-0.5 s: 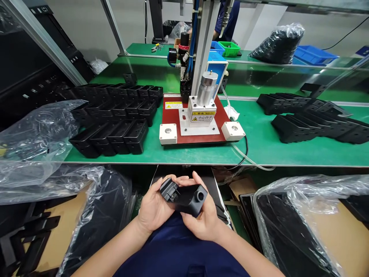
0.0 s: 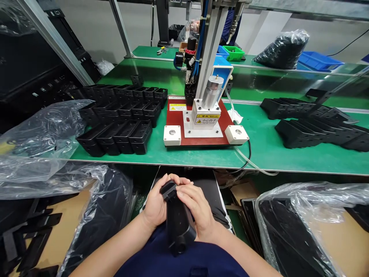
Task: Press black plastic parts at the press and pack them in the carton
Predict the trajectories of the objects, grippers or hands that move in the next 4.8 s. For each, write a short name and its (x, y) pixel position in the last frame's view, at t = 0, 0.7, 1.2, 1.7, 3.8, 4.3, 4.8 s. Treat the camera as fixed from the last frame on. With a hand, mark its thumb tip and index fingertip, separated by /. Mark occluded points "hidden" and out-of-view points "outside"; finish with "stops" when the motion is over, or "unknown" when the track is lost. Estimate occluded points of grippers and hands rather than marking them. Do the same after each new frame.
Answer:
black plastic housing with ribbed face: (178, 218) (197, 198) (191, 194) (227, 83) (219, 78) stops
small black ring insert: hidden hidden hidden hidden (55, 146) (58, 140) (64, 130)
left hand: (167, 175)/(176, 183) (175, 171)/(186, 178) (196, 204)/(208, 179) (215, 59)/(212, 62) (58, 149)/(57, 147) (54, 144)/(54, 147) (78, 139)/(74, 139)
right hand: (178, 222)/(179, 193) (181, 207)/(197, 180) (195, 209)/(186, 184) (239, 91)/(241, 80) unknown

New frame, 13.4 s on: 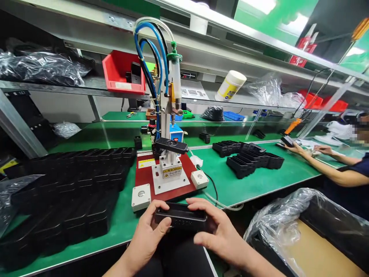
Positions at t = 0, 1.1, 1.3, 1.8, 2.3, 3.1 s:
black plastic housing with ribbed face: (170, 146) (172, 148) (172, 149) (173, 148) (172, 146) (184, 172)
black plastic tray-shaped cover: (180, 219) (169, 138) (170, 139) (172, 139) (172, 138) (187, 161)
left hand: (172, 216)/(168, 211) (162, 135)/(167, 133) (162, 135)/(167, 134) (163, 135)/(166, 134) (167, 141)/(164, 135) (179, 170)/(170, 155)
right hand: (194, 236)/(190, 210) (175, 138)/(173, 144) (176, 136)/(173, 143) (179, 140)/(178, 134) (177, 143)/(182, 132) (200, 168)/(200, 151)

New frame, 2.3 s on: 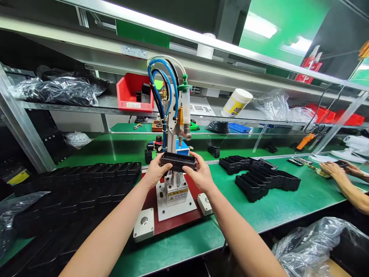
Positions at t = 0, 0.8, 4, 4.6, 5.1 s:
black plastic housing with ribbed face: (178, 165) (190, 199) hidden hidden hidden
black plastic tray-shaped cover: (178, 158) (195, 190) hidden hidden hidden
left hand: (173, 163)/(170, 154) (187, 203)/(176, 181) unknown
right hand: (183, 166)/(188, 153) (209, 200)/(208, 176) outside outside outside

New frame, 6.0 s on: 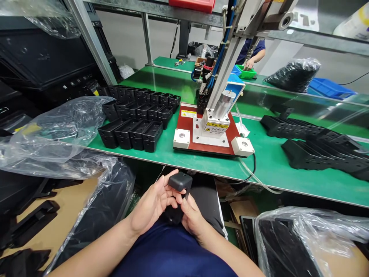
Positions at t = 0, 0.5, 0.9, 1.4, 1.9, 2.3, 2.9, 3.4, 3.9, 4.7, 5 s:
black plastic housing with ribbed face: (179, 190) (181, 191) (180, 195) (176, 194) (177, 199) (176, 199) (179, 198) (179, 199) (176, 194) stops
left hand: (164, 176)/(179, 171) (165, 182)/(182, 174) (163, 185)/(183, 179) (178, 194)/(178, 180) (162, 184)/(174, 178) (161, 180)/(171, 176) (187, 213)/(181, 180) (188, 218)/(183, 182) (174, 206)/(185, 177) (171, 206)/(189, 179) (170, 206)/(189, 181)
right hand: (183, 201)/(176, 198) (178, 207)/(174, 201) (175, 211)/(174, 196) (174, 204)/(183, 180) (182, 200)/(189, 186) (184, 199)/(188, 185) (183, 199)/(187, 185) (183, 197)/(187, 184) (175, 200)/(179, 184) (177, 200)/(178, 184) (179, 199)/(179, 185)

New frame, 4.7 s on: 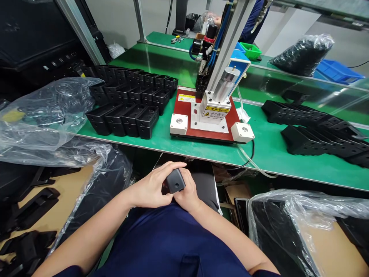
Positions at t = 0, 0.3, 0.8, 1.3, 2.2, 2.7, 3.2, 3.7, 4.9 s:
black plastic housing with ribbed face: (174, 182) (174, 182) (171, 179) (170, 181) (182, 193) (175, 174) (181, 179) (234, 80) (239, 82)
left hand: (168, 191)/(187, 165) (167, 191)/(186, 166) (159, 189)/(173, 165) (161, 189)/(171, 168) (171, 195)/(178, 171) (170, 176)/(167, 160) (186, 178)/(190, 154) (239, 57)/(235, 49) (46, 131)/(44, 133)
right hand: (175, 185)/(175, 170) (177, 184)/(176, 171) (182, 185)/(179, 173) (183, 185)/(178, 178) (185, 184)/(183, 185) (172, 189)/(176, 176) (191, 184)/(184, 169) (241, 80)/(261, 61) unknown

